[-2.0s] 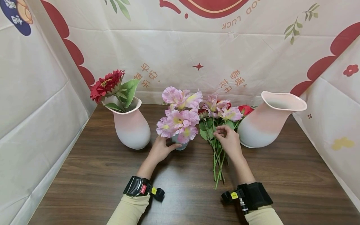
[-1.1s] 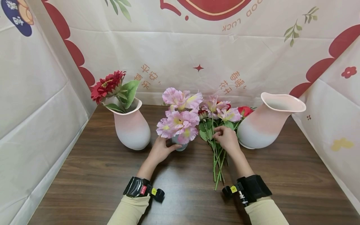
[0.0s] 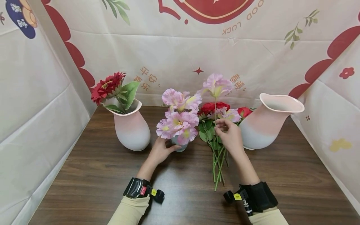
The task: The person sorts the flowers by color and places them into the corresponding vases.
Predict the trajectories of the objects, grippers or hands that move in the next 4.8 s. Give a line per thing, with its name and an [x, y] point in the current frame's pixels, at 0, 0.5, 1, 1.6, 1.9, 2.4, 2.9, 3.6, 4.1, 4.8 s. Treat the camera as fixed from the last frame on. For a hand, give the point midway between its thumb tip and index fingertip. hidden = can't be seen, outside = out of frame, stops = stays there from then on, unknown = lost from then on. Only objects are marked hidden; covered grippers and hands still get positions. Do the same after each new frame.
pink iris flower: [217, 89] [218, 85] [219, 78] [211, 66] [204, 62] [193, 70] [199, 110] [199, 117] stops
right hand: [221, 125] [216, 124] [207, 120] [195, 109] [193, 106] [192, 112] [197, 120] [201, 124] [213, 130] [231, 135]

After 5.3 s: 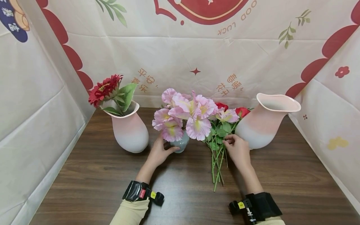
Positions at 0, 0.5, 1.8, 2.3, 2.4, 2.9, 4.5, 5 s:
pink iris flower: [227, 116] [231, 113] [240, 111] [243, 127] [238, 125] [235, 111] hidden [191, 125]
right hand: [230, 139] [231, 139] [222, 132] [215, 139] [212, 139] [208, 125] unknown

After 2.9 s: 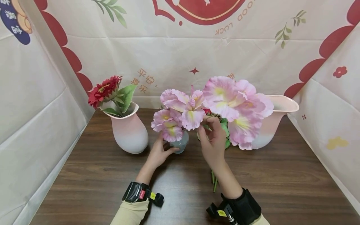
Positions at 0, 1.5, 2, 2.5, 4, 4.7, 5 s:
pink iris flower: [233, 111] hidden [190, 125] stops

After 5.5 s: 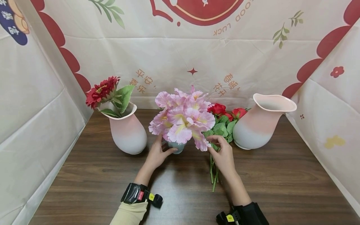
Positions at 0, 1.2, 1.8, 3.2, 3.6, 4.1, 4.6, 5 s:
red gerbera flower: [213, 110] [213, 110] [213, 110] [213, 111] [214, 111] [222, 87] [246, 70] [241, 62]
left hand: [177, 139] [159, 137] [118, 128] [125, 127] unknown
right hand: [213, 142] [214, 142] [217, 143] [219, 150] [219, 144] [225, 131] [228, 127] [218, 127]

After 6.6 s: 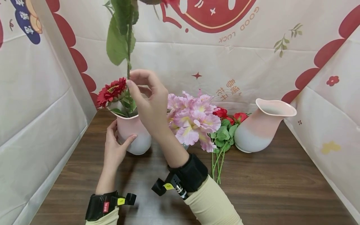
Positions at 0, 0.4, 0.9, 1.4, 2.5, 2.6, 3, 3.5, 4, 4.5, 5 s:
red gerbera flower: [128, 31] [128, 97] [132, 100] stops
left hand: [132, 128] [132, 127] [132, 127] [132, 127] [132, 127] [132, 127] [132, 127] [132, 127] [142, 141] [213, 167] [219, 160]
right hand: [135, 79] [143, 101] [151, 127] [166, 155] [229, 149] [242, 141] [279, 123] [272, 117] stops

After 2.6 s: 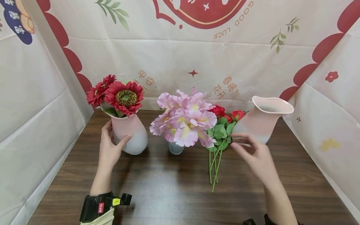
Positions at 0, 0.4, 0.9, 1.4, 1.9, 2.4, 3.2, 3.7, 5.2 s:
bunch of red roses: [219, 129] [219, 129] [219, 129] [219, 129] [219, 129] [221, 129] [221, 120] [221, 111] [224, 115]
left hand: [127, 128] [127, 127] [127, 127] [136, 142] [210, 167] [217, 160] [215, 151] [216, 149] [214, 151]
right hand: [238, 140] [276, 121] [270, 115] [271, 117] [272, 117] [271, 117] [271, 119] [271, 120] [225, 144]

